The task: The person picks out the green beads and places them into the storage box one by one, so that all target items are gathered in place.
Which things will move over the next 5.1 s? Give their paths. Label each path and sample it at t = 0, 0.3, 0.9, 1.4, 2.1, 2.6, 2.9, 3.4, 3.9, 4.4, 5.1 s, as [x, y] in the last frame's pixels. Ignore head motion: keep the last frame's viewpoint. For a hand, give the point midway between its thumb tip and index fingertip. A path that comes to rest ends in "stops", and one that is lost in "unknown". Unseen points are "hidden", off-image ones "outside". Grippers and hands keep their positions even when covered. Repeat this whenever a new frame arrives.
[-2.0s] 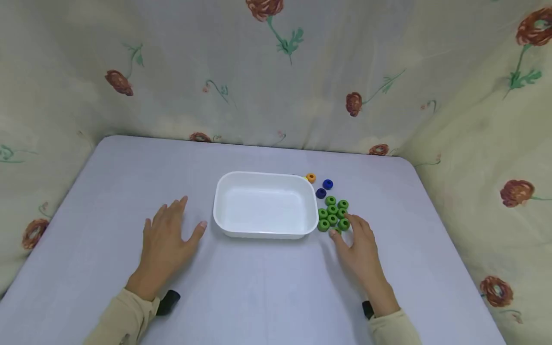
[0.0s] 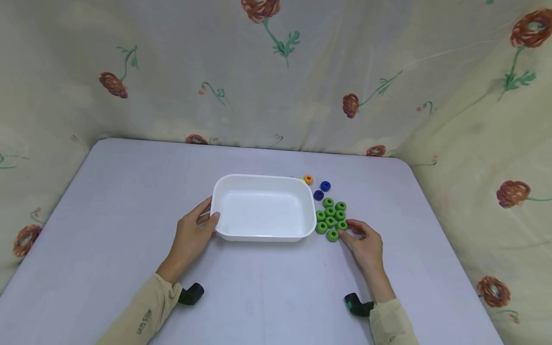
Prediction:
green bead: [342, 225] [342, 225] [342, 225] [343, 224] [345, 224] [328, 212] [299, 204] [265, 207] [243, 219] [237, 222] [232, 225]
right hand: [344, 223] [344, 222] [343, 222] [344, 222] [346, 220] [330, 208] [303, 204] [271, 206] [250, 216] [245, 220] [240, 223]

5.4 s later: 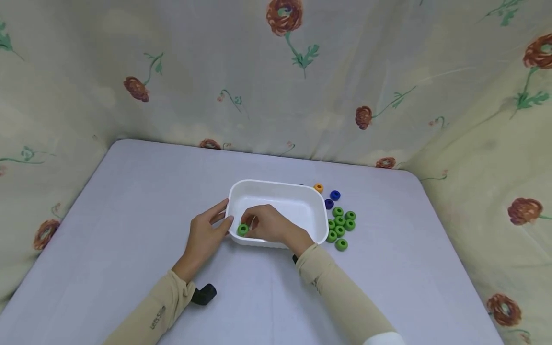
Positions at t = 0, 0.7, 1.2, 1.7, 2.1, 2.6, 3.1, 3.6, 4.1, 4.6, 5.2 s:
right hand: [251, 227] [260, 221] [280, 218] [309, 210] [329, 208] [344, 216] [356, 221] [357, 224] [355, 223] stops

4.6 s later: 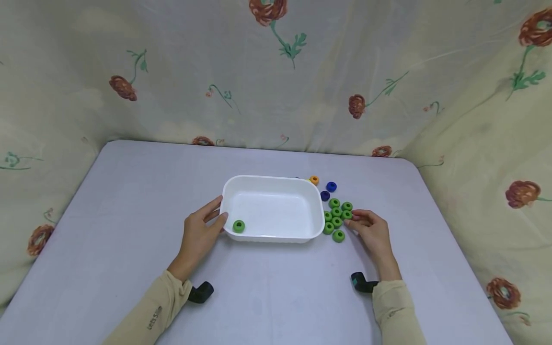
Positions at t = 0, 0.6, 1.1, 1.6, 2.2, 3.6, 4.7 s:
green bead: [347, 215] [346, 215] [347, 214] [347, 214] [348, 210] [292, 199] [248, 225]
right hand: [350, 214] [348, 213] [349, 212] [350, 212] [352, 207] [299, 197] [259, 212]

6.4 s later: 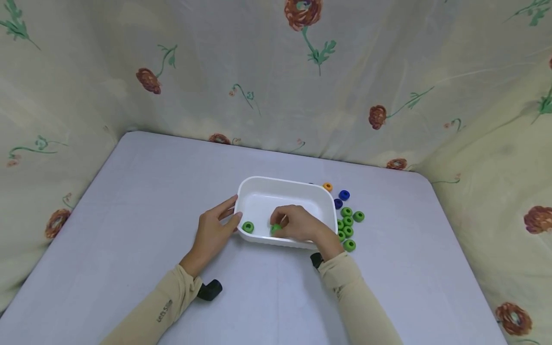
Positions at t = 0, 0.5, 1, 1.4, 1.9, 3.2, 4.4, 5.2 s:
green bead: [275, 229] [268, 220] [267, 217] [266, 217] [266, 214] [254, 217] stops
right hand: [277, 227] [270, 219] [271, 217] [270, 215] [270, 214] [263, 216] [292, 206] [348, 217]

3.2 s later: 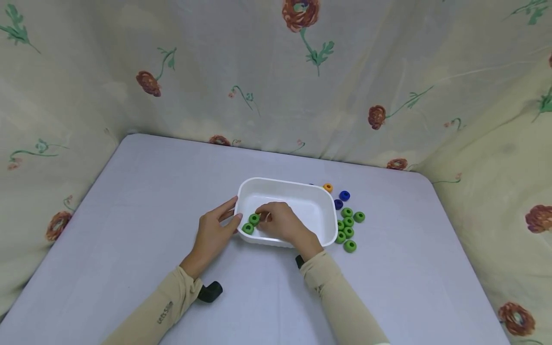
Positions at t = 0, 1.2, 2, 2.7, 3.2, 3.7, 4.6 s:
right hand: [263, 217] [291, 207] [348, 218] [357, 233] [353, 239] stops

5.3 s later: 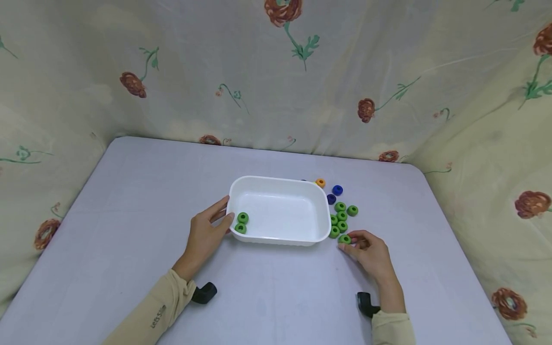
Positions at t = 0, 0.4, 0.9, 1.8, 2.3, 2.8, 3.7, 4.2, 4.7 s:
green bead: [345, 240] [345, 239] [346, 239] [337, 230] [338, 227] [313, 213] [264, 208] [256, 205] [251, 207]
right hand: [345, 236] [346, 236] [346, 235] [338, 229] [338, 225] [316, 212] [269, 207] [262, 205] [258, 207]

